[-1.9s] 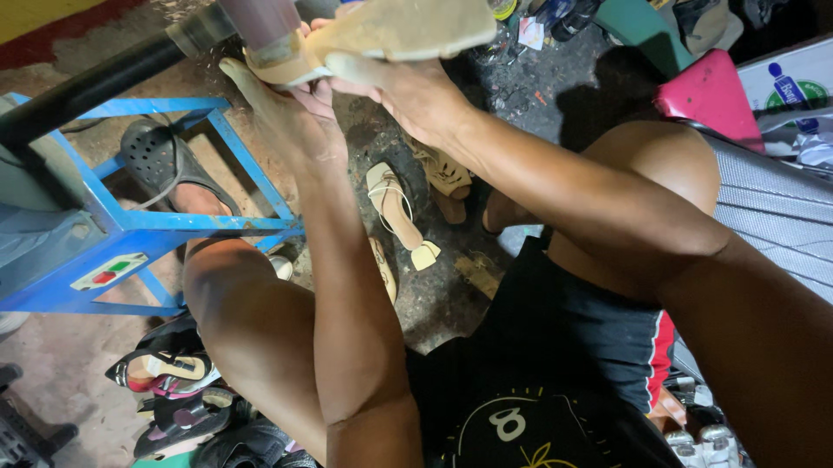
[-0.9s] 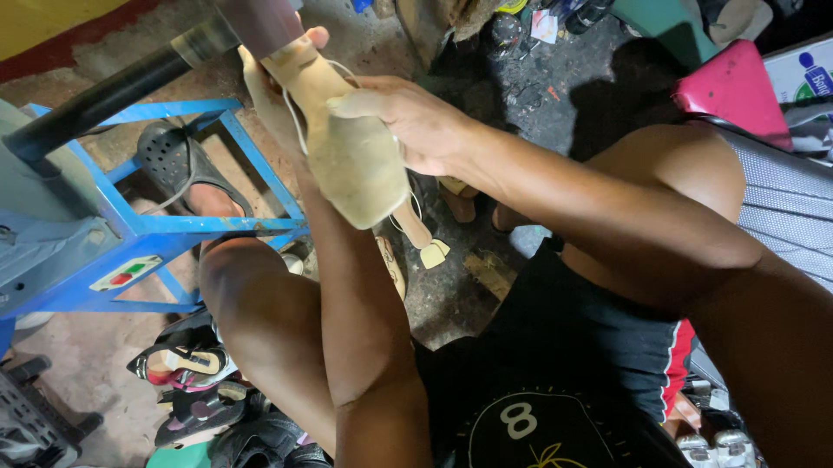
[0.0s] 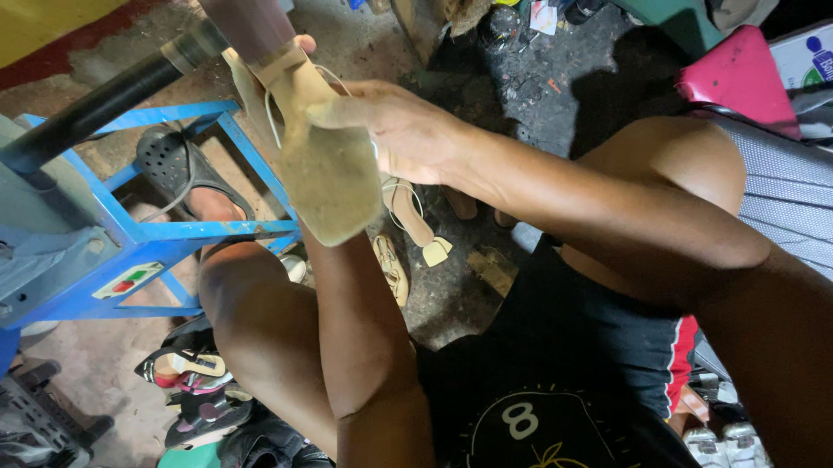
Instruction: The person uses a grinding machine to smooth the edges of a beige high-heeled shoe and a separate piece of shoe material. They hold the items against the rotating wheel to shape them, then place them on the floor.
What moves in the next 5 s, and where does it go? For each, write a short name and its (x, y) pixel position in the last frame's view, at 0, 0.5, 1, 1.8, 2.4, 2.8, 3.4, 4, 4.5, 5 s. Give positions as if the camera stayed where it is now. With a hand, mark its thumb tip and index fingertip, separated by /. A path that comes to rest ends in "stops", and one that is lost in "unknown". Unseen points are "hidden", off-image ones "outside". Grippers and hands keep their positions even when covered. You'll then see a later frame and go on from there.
beige heeled sandal with thin white straps: (319, 149) (328, 151) (315, 153) (331, 157) (335, 120) (348, 130) (399, 65) (404, 55) (394, 66) (380, 78)
left hand: (246, 65)/(293, 38) (248, 65)/(294, 35) (239, 71)/(297, 53) (253, 71)/(295, 45) (269, 44)/(307, 19) (293, 51)/(298, 20) (290, 74)/(307, 45) (273, 58)/(299, 24) (272, 90)/(281, 38) (261, 88)/(278, 48)
right hand: (321, 116)/(298, 120) (331, 125)/(303, 114) (321, 121)/(292, 114) (331, 135)/(302, 127) (337, 85)/(320, 95) (346, 96)/(328, 104) (405, 43)/(386, 29) (412, 16)/(402, 36) (397, 34)/(379, 29) (391, 57)/(364, 36)

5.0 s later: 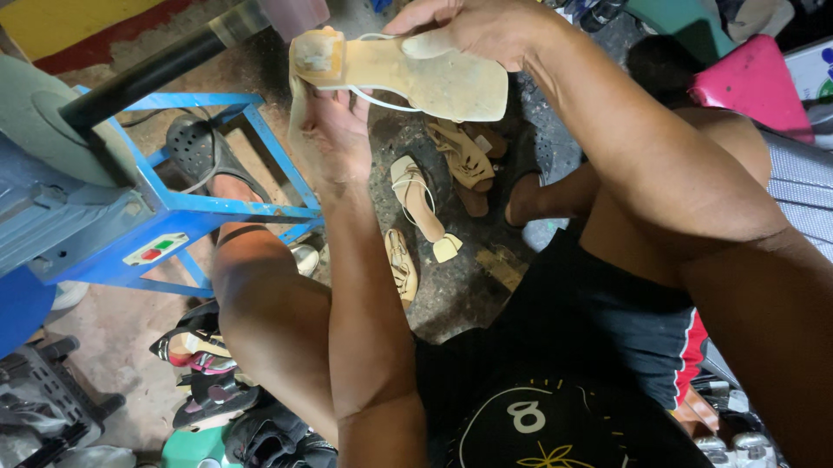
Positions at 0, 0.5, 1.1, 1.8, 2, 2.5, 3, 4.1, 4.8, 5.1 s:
beige heeled sandal with thin white straps: (401, 73) (403, 64) (391, 68) (395, 79) (396, 83) (393, 86) (398, 88) (406, 202) (423, 215) (420, 224)
beige heeled sandal with thin white straps: (415, 198) (415, 198) (415, 198) (415, 198) (415, 198) (415, 198) (415, 198) hidden (444, 257) (453, 259)
left hand: (293, 79)/(310, 45) (291, 73)/(301, 33) (281, 64)/(295, 28) (294, 66)/(309, 37) (290, 75)/(309, 44) (284, 66)/(307, 42) (289, 56)/(304, 29) (330, 235)/(338, 240) (199, 274)/(223, 252) (396, 248)/(358, 254)
right hand: (412, 52)/(388, 33) (415, 41)/(390, 22) (395, 39)/(379, 28) (399, 56)/(378, 41) (397, 61)/(378, 45) (391, 66)/(373, 49) (403, 60)/(385, 48) (404, 207)/(419, 190) (428, 244)/(425, 228) (433, 255)/(429, 241)

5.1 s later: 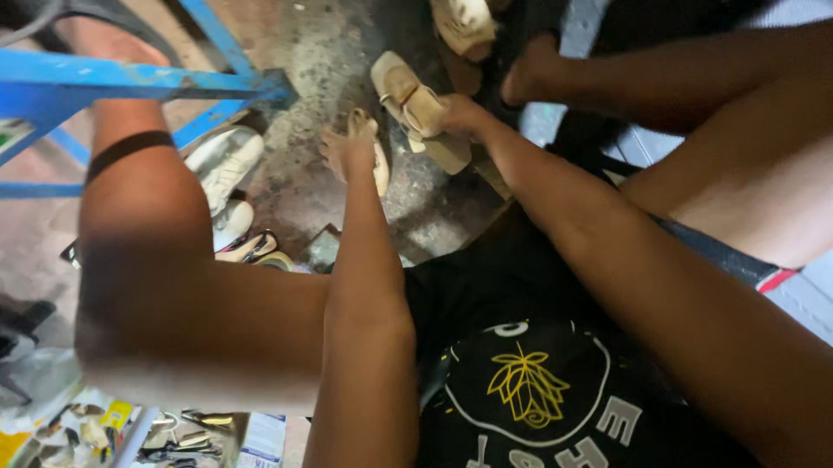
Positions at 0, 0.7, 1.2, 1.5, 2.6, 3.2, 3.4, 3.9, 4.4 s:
beige heeled sandal with thin white straps: (405, 95) (463, 38) (461, 27) (463, 17) (413, 8) (447, 144) (475, 183) (450, 247) (415, 242)
beige heeled sandal with thin white straps: (442, 146) (498, 83) (455, 87) (460, 81) (444, 106) hidden hidden hidden hidden
tan cutout sandal with brown block heel: (372, 153) (383, 175) (396, 163) (396, 174) (386, 75) hidden hidden hidden hidden
tan cutout sandal with brown block heel: (465, 23) hidden hidden hidden (439, 55) outside outside outside outside
brown sandal: (459, 70) hidden hidden hidden (378, 8) (240, 82) (265, 111) (268, 249) (253, 248)
pale yellow heel material pieces: (415, 143) (438, 126) hidden hidden (414, 29) hidden hidden hidden hidden
left hand: (371, 124)/(323, 130) (410, 160)/(394, 127) (424, 177)/(427, 156) (430, 172)/(423, 153) (372, 79)/(353, 53) (214, 371)/(234, 323) (243, 398)/(243, 355) outside outside
right hand: (420, 139)/(415, 119) (471, 57)/(478, 31) (437, 58)/outside (429, 21)/outside (401, 72)/(394, 47) (393, 111)/(371, 128) (395, 173)/(378, 182) (399, 260)/(392, 254) (394, 246)/(388, 236)

